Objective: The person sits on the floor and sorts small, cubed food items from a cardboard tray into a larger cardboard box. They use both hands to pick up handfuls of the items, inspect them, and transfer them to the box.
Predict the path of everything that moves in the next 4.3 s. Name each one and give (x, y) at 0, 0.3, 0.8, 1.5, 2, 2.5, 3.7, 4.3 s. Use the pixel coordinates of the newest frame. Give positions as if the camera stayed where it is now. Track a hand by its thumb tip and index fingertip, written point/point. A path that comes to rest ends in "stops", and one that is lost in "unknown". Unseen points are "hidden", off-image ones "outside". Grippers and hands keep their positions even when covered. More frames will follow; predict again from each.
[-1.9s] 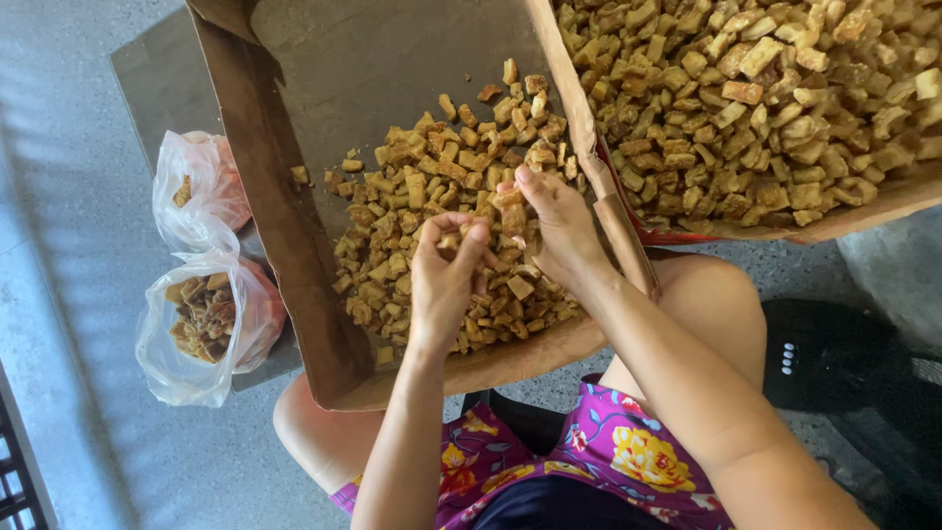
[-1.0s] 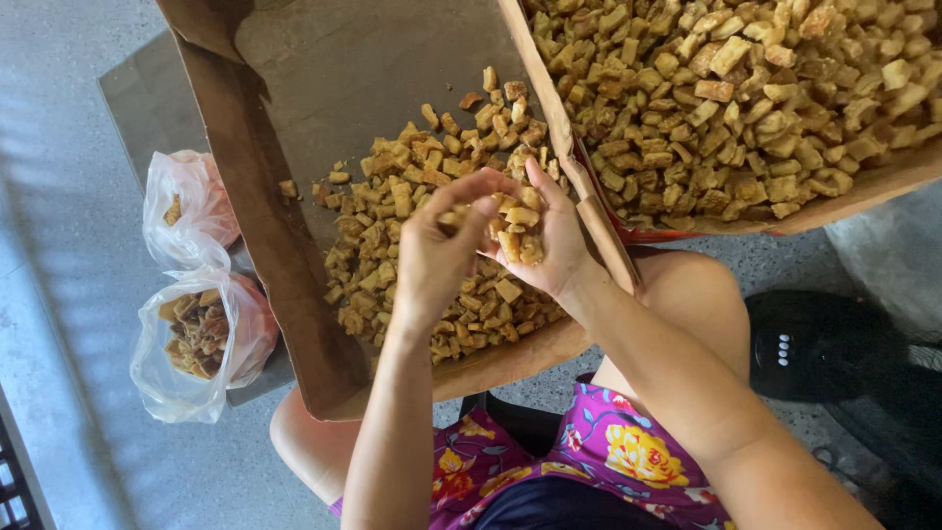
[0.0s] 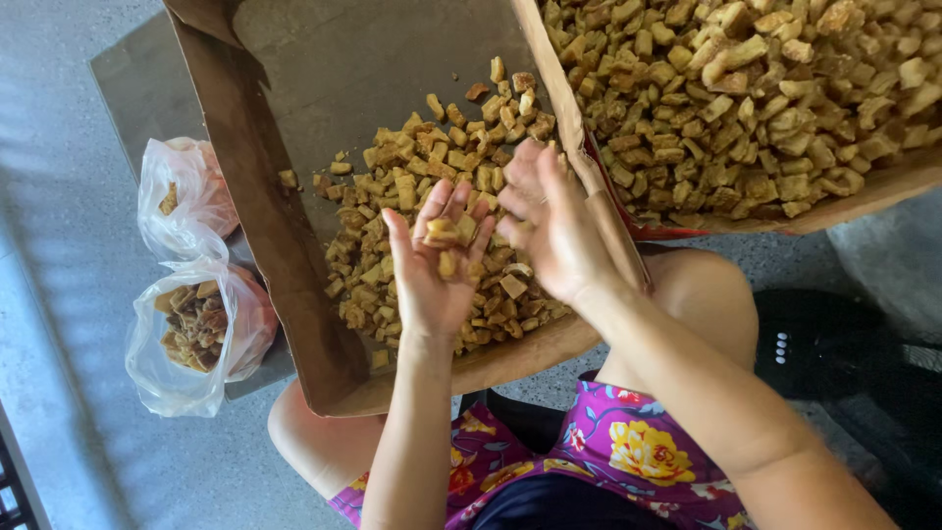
handful of golden food cubes: (449, 243) (510, 233) (544, 206) (512, 227) (504, 221) (511, 224) (511, 216) (520, 212)
left hand: (383, 216)/(445, 183) (371, 208)/(431, 181) (466, 193)/(428, 146) (487, 253)/(513, 181) (473, 190)/(488, 173) (489, 214)/(488, 181) (459, 211)/(459, 193) (499, 240)/(497, 178)
right hand: (552, 155)/(521, 155) (535, 170)/(498, 187) (563, 159)/(537, 171) (553, 161)/(503, 165) (566, 160)/(495, 172) (539, 172)/(493, 170) (531, 186)/(501, 176) (548, 176)/(504, 175)

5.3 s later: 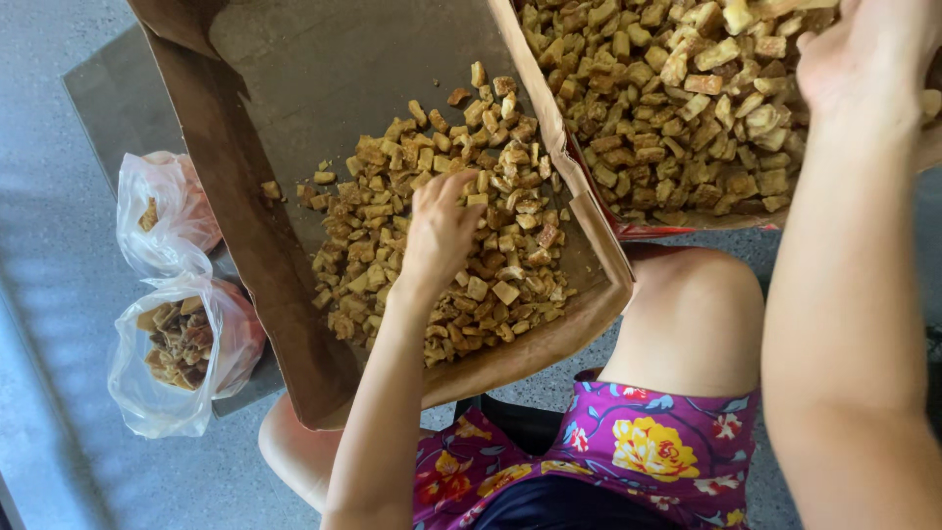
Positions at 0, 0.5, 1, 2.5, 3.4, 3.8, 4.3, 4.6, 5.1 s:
handful of golden food cubes: hidden hidden (453, 217) (489, 212) (465, 224) (473, 233) (499, 220) stops
left hand: (482, 205)/(473, 171) (523, 222)/(508, 166) (438, 207)/(441, 182) (468, 229)/(474, 208) (429, 208)/(451, 210) (446, 209)/(466, 222) (416, 216)/(430, 214) (484, 220)/(486, 195) (460, 179)/(481, 165)

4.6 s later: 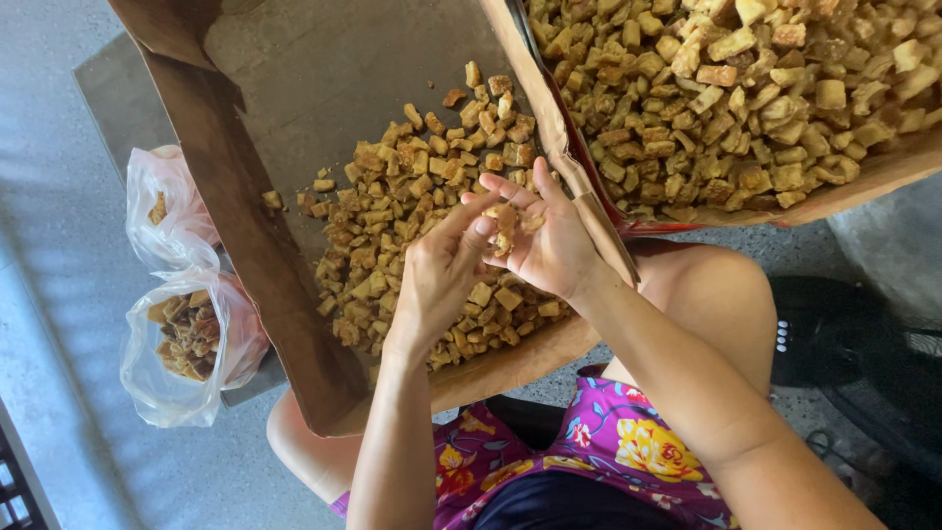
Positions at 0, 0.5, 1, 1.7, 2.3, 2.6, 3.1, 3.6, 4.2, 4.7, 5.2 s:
handful of golden food cubes: (506, 227) (503, 220) (503, 217) (524, 202) (516, 220) (512, 223) (509, 225) (659, 121) hidden hidden hidden
left hand: (487, 223)/(490, 197) (463, 182)/(485, 167) (387, 212)/(381, 197) (451, 274)/(442, 239) (507, 200)/(509, 173) (491, 181)/(512, 156) (451, 183)/(489, 160) (369, 217)/(368, 201) (288, 166)/(263, 155) (444, 202)/(408, 183) (466, 288)/(465, 243)
right hand: (547, 163)/(486, 182) (531, 166)/(480, 189) (525, 180)/(492, 179) (534, 162)/(517, 159) (562, 157)/(498, 171) (550, 160)/(498, 176) (549, 161)/(484, 181) (728, 60)/(677, 88) (603, 126)/(595, 116) (551, 136)/(540, 127) (513, 171)/(509, 173)

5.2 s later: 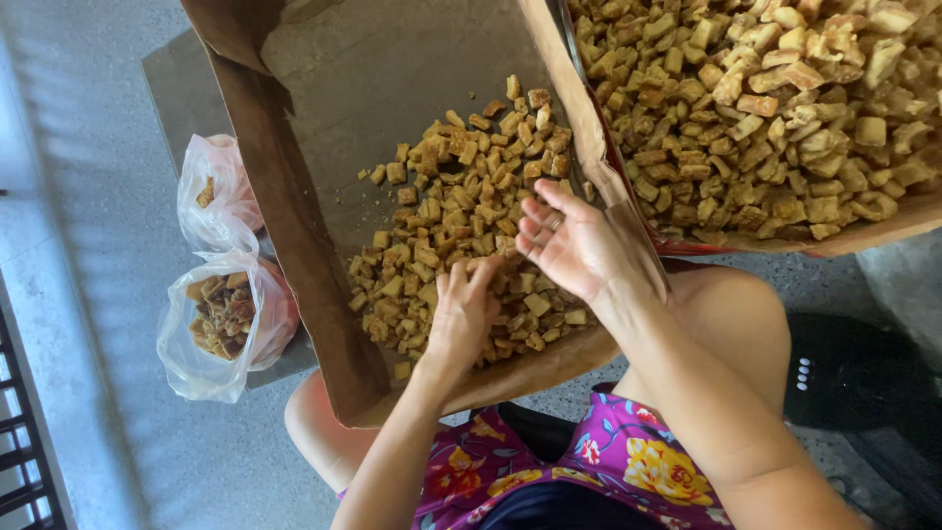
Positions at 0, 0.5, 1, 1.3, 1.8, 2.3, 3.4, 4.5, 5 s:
handful of golden food cubes: hidden (509, 247) (543, 225) (556, 221) (544, 208) (556, 207) (537, 222) (548, 209) (535, 229)
left hand: (489, 297)/(492, 252) (480, 236)/(503, 208) (406, 150)/(404, 131) (509, 157)/(468, 115) (508, 286)/(501, 262) (531, 311)/(508, 267) (475, 201)/(479, 176) (462, 265)/(462, 243) (506, 171)/(520, 164)
right hand: (547, 185)/(541, 187) (545, 183)/(494, 197) (559, 177)/(534, 196) (583, 173)/(548, 188) (578, 175)/(547, 176) (589, 167)/(555, 170) (575, 178)/(530, 177) (593, 171)/(548, 164) (577, 179)/(528, 180)

